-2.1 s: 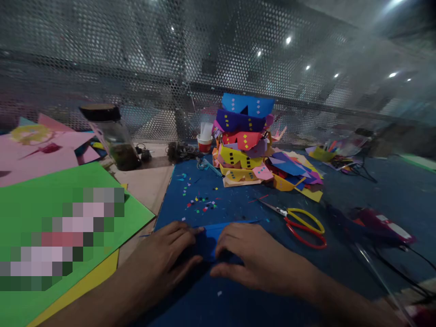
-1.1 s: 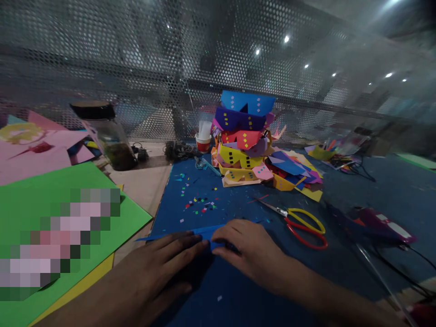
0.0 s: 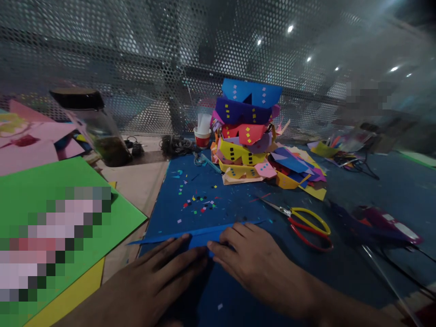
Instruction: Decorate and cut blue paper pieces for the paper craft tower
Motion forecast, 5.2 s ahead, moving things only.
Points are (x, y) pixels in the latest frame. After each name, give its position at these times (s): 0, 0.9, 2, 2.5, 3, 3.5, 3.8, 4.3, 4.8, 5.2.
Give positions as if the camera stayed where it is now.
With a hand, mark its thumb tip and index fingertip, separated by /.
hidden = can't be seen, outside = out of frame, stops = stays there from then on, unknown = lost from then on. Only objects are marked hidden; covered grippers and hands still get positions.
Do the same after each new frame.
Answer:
left hand: (181, 324)/(210, 265) (181, 319)/(209, 264) (181, 300)/(211, 261) (184, 301)/(211, 265) (187, 291)/(210, 263) (188, 289)/(209, 263) (188, 286)/(209, 262) (182, 277)/(204, 259) (166, 260)/(191, 257) (164, 258)/(192, 253)
right hand: (216, 259)/(211, 248) (218, 259)/(211, 248) (218, 259)/(210, 248) (217, 249)/(216, 241) (215, 251)/(216, 240) (228, 252)/(220, 241) (237, 251)/(223, 240) (218, 246)/(215, 245) (210, 252)/(211, 246) (210, 254)/(212, 246)

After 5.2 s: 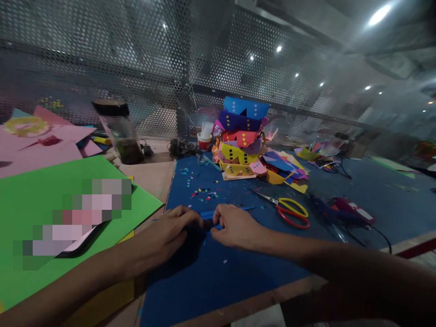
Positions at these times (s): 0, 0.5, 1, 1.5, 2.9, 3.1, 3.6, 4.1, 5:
left hand: (180, 231)/(202, 228) (203, 228)/(207, 221) (205, 228)/(207, 216) (203, 229)/(206, 216) (187, 235)/(208, 234) (184, 240)/(208, 236) (186, 243)/(204, 242) (185, 244)/(206, 239) (192, 241)/(206, 242)
right hand: (215, 230)/(216, 225) (222, 227)/(218, 225) (221, 230)/(217, 225) (223, 230)/(218, 226) (220, 232)/(211, 229) (222, 238)/(217, 238) (227, 243)/(223, 243) (220, 212)/(217, 212) (214, 221)/(213, 213)

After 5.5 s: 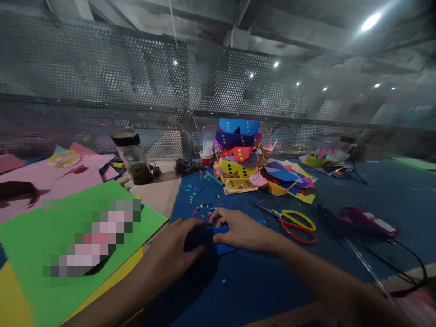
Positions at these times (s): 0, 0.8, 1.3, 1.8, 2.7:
left hand: (199, 244)/(205, 225) (198, 248)/(201, 245) (196, 248)/(203, 244) (193, 252)/(200, 248) (196, 243)/(193, 241)
right hand: (215, 241)/(210, 225) (212, 244)/(204, 231) (212, 235)/(210, 238) (218, 235)/(216, 237) (295, 213)/(293, 214)

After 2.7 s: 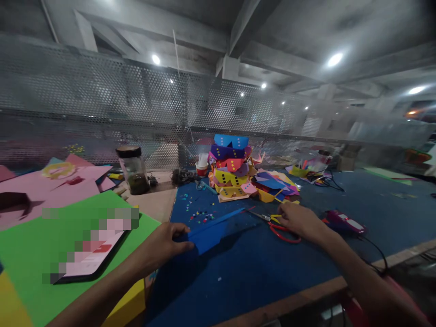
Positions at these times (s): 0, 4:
folded blue paper: (206, 234) (182, 206)
scissors with red and yellow handles: (275, 223) (209, 238)
left hand: (194, 244)/(191, 244) (179, 216)/(176, 217)
right hand: (281, 217)/(280, 218) (211, 256)/(217, 257)

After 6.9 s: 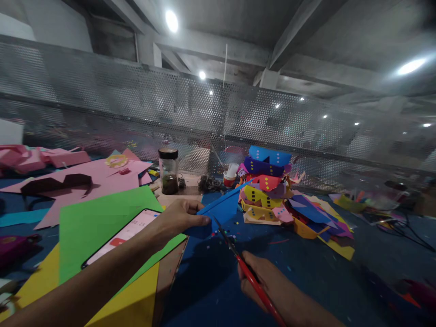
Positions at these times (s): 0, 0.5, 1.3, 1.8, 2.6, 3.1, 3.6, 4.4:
right hand: (237, 278)/(245, 283) (240, 277)/(243, 285) (239, 280)/(244, 287) (240, 276)/(247, 286) (235, 268)/(249, 292) unknown

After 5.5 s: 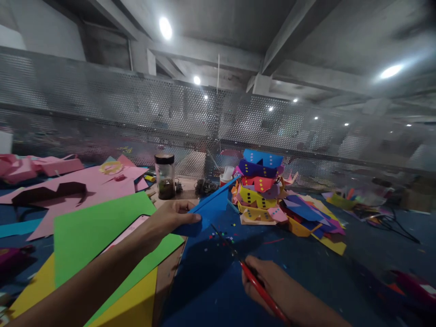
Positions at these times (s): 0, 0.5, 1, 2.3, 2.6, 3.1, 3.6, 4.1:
folded blue paper: (210, 209) (216, 222) hidden (227, 270) (225, 270) (224, 273) (220, 275) (219, 275)
scissors with red and yellow handles: (243, 263) (305, 264) stops
left hand: (205, 223)/(199, 217) (211, 231)/(207, 228) unknown
right hand: (250, 287)/(251, 289) (310, 271)/(310, 264) (287, 258)/(283, 251) (227, 292)/(231, 295) (230, 290)/(231, 294) (231, 288)/(231, 291) (235, 284)/(232, 287) (232, 287)/(229, 288)

